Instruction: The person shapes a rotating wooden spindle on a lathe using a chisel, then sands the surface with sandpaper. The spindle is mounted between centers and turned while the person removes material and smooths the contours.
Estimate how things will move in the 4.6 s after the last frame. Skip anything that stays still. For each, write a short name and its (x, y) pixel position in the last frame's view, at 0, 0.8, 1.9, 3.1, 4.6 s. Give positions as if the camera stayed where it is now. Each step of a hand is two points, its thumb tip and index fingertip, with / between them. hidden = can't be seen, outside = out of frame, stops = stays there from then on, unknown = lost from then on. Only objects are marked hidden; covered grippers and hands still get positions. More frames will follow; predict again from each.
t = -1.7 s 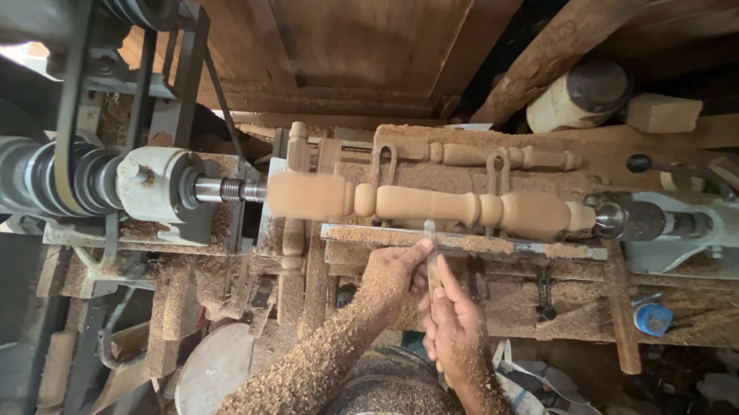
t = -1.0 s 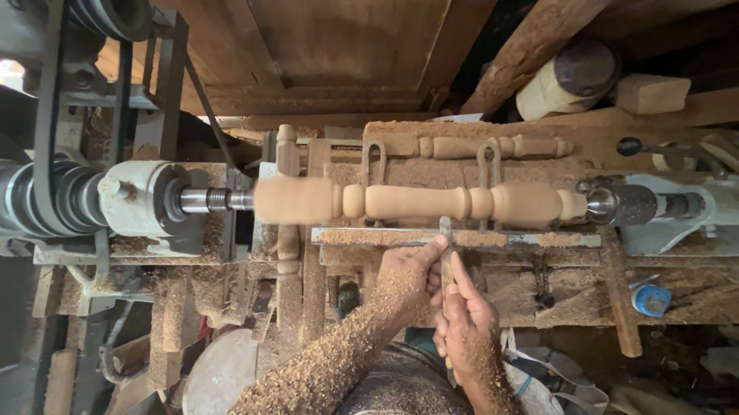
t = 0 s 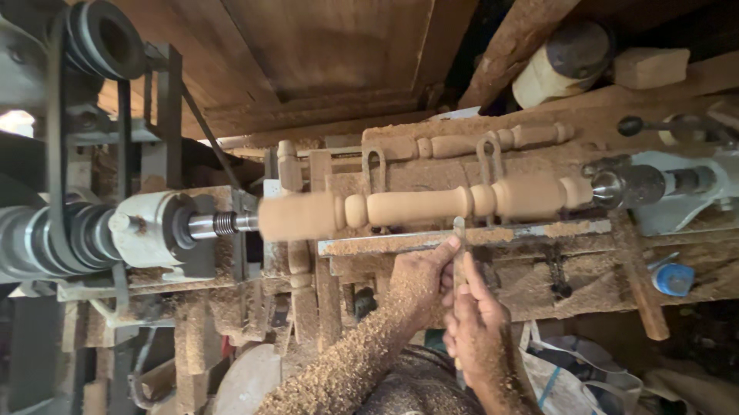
flat steel turning chisel: (460, 286) (459, 262) (436, 262) (478, 258) (502, 251)
left hand: (455, 242)/(458, 267) (440, 224)/(444, 244) (417, 224)/(423, 241) (465, 217)/(467, 234) (486, 217)/(491, 227)
right hand: (461, 288)/(467, 257) (461, 266)/(457, 237) (438, 267)/(432, 236) (477, 260)/(478, 230) (502, 254)/(497, 227)

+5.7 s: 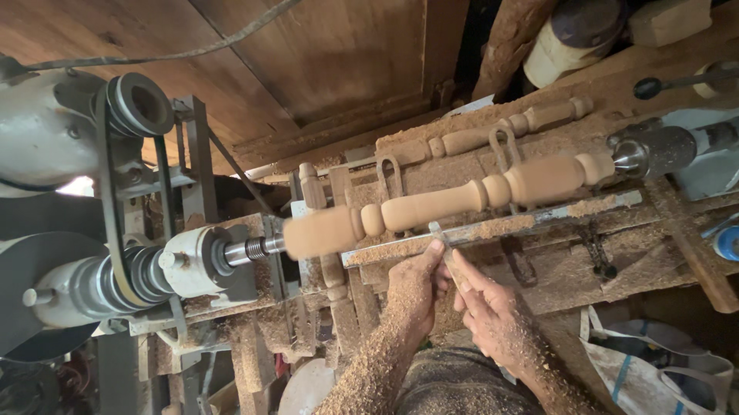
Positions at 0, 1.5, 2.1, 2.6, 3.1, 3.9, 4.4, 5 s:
flat steel turning chisel: (460, 280) (511, 270) (494, 260) (475, 265) (463, 269) (495, 304) (463, 303) (454, 274)
left hand: (436, 244)/(446, 260) (500, 228)/(507, 247) (475, 226)/(483, 238) (452, 234)/(460, 248) (439, 239)/(447, 255) (540, 397)/(531, 366) (435, 285)/(438, 284) (427, 260)/(443, 274)
right hand: (463, 286)/(454, 255) (512, 272)/(511, 242) (495, 264)/(491, 237) (479, 271)/(469, 244) (467, 278)/(458, 248) (536, 317)/(509, 299) (462, 316)/(449, 290) (459, 291)/(454, 263)

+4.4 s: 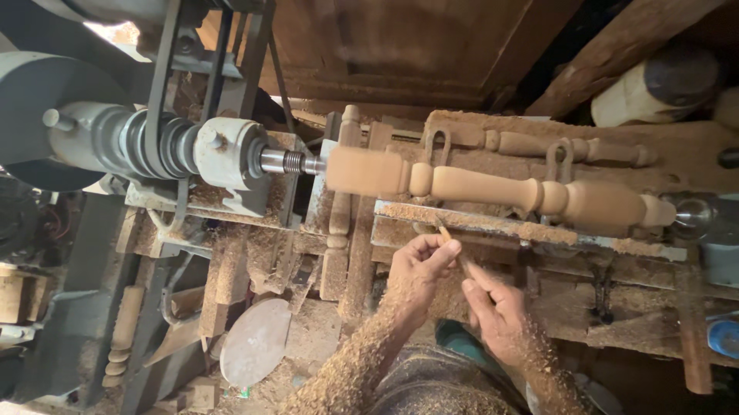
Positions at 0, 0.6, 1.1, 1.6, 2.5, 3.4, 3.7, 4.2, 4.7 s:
flat steel turning chisel: (473, 273) (480, 238) (515, 230) (543, 222) (505, 221) (555, 220) (568, 220) (587, 225) (547, 217)
left hand: (452, 244)/(452, 246) (456, 214)/(465, 236) (487, 211)/(502, 237) (521, 206)/(536, 232) (481, 204)/(495, 230) (530, 204)/(546, 230) (546, 202)/(560, 230) (564, 207)/(577, 236) (521, 208)/(538, 228)
right hand: (467, 285)/(461, 256) (480, 255)/(485, 227) (524, 242)/(520, 218) (558, 235)/(552, 212) (515, 233)/(512, 209) (573, 233)/(565, 215) (584, 236)/(581, 217) (607, 240)/(601, 222) (563, 223)/(559, 207)

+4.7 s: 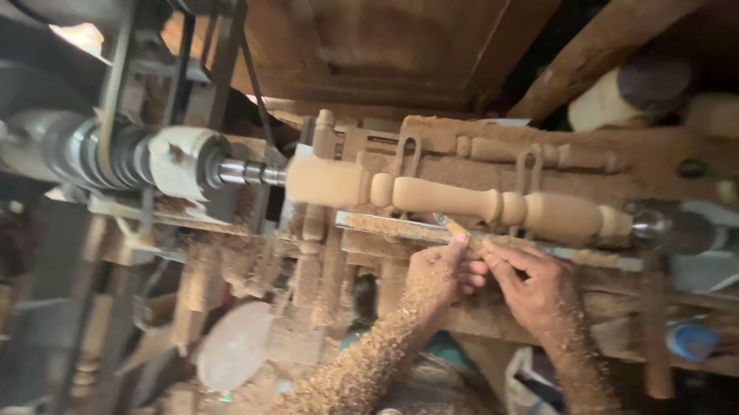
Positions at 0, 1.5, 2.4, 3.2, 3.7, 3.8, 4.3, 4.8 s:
flat steel turning chisel: (482, 248) (429, 306) (347, 310) (343, 323) (335, 316) (336, 315) (331, 312) (354, 314)
dark metal outside calipers: (454, 289) (454, 289) (463, 307) (553, 275) (531, 255) (535, 248) (559, 251) (481, 302)
left hand: (459, 238)/(475, 257) (424, 303)/(424, 308) (350, 317)/(355, 320) (343, 328)/(350, 329) (334, 323)/(341, 326) (334, 322)/(341, 325) (331, 319)/(337, 321) (348, 325)/(358, 320)
right hand: (493, 256)/(491, 239) (522, 321)/(521, 306) (471, 343)/(464, 343) (627, 327)/(615, 321) (568, 246)/(574, 254) (571, 233)/(575, 242) (584, 255)/(586, 258) (498, 324)/(491, 309)

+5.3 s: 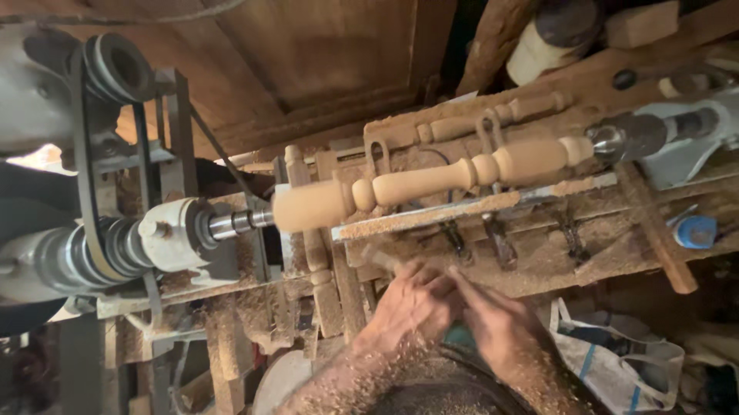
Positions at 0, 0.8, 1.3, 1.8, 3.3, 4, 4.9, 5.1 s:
flat steel turning chisel: (416, 280) (472, 238) (468, 224) (469, 216) (455, 219) (462, 209) (454, 207) (444, 210)
left hand: (448, 313)/(456, 302) (458, 202)/(468, 216) (455, 190)/(464, 204) (449, 187)/(459, 201) (437, 189)/(448, 205) (451, 177)/(459, 193) (434, 181)/(444, 196) (424, 185)/(434, 196)
right hand: (469, 309)/(459, 269) (473, 241)/(474, 212) (468, 227)/(469, 201) (471, 222)/(467, 196) (456, 226)/(456, 199) (462, 216)/(466, 192) (453, 213)/(450, 187) (445, 216)/(441, 192)

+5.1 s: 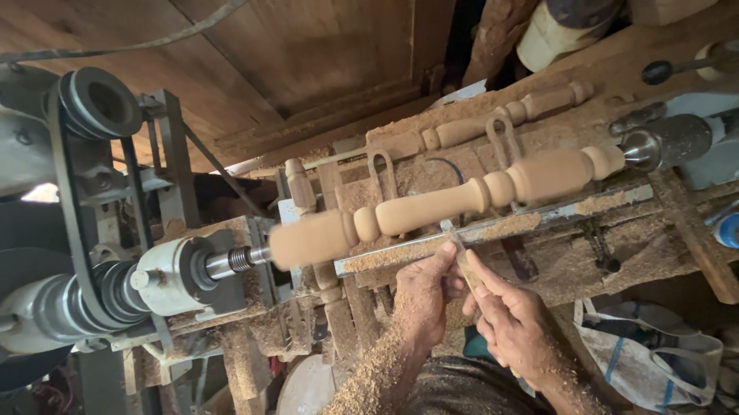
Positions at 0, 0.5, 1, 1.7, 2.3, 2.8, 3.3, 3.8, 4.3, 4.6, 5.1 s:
flat steel turning chisel: (472, 280) (458, 285) (439, 292) (429, 294) (446, 286) (464, 286) (471, 276) (487, 272) (503, 273) (491, 269) (465, 280)
left hand: (447, 249)/(459, 262) (430, 254)/(441, 268) (411, 260)/(422, 274) (399, 266)/(411, 278) (417, 255)/(429, 272) (432, 246)/(443, 267) (442, 239)/(452, 261) (459, 235)/(470, 258) (479, 233)/(491, 255) (470, 233)/(476, 249) (441, 250)/(450, 259)
right hand: (475, 291)/(467, 255) (461, 297)/(452, 259) (444, 304)/(431, 266) (435, 310)/(423, 270) (454, 298)/(448, 262) (468, 293)/(459, 254) (477, 285)/(470, 249) (494, 280)/(486, 246) (510, 279)/(503, 243) (495, 280)/(489, 246) (472, 292)/(462, 258)

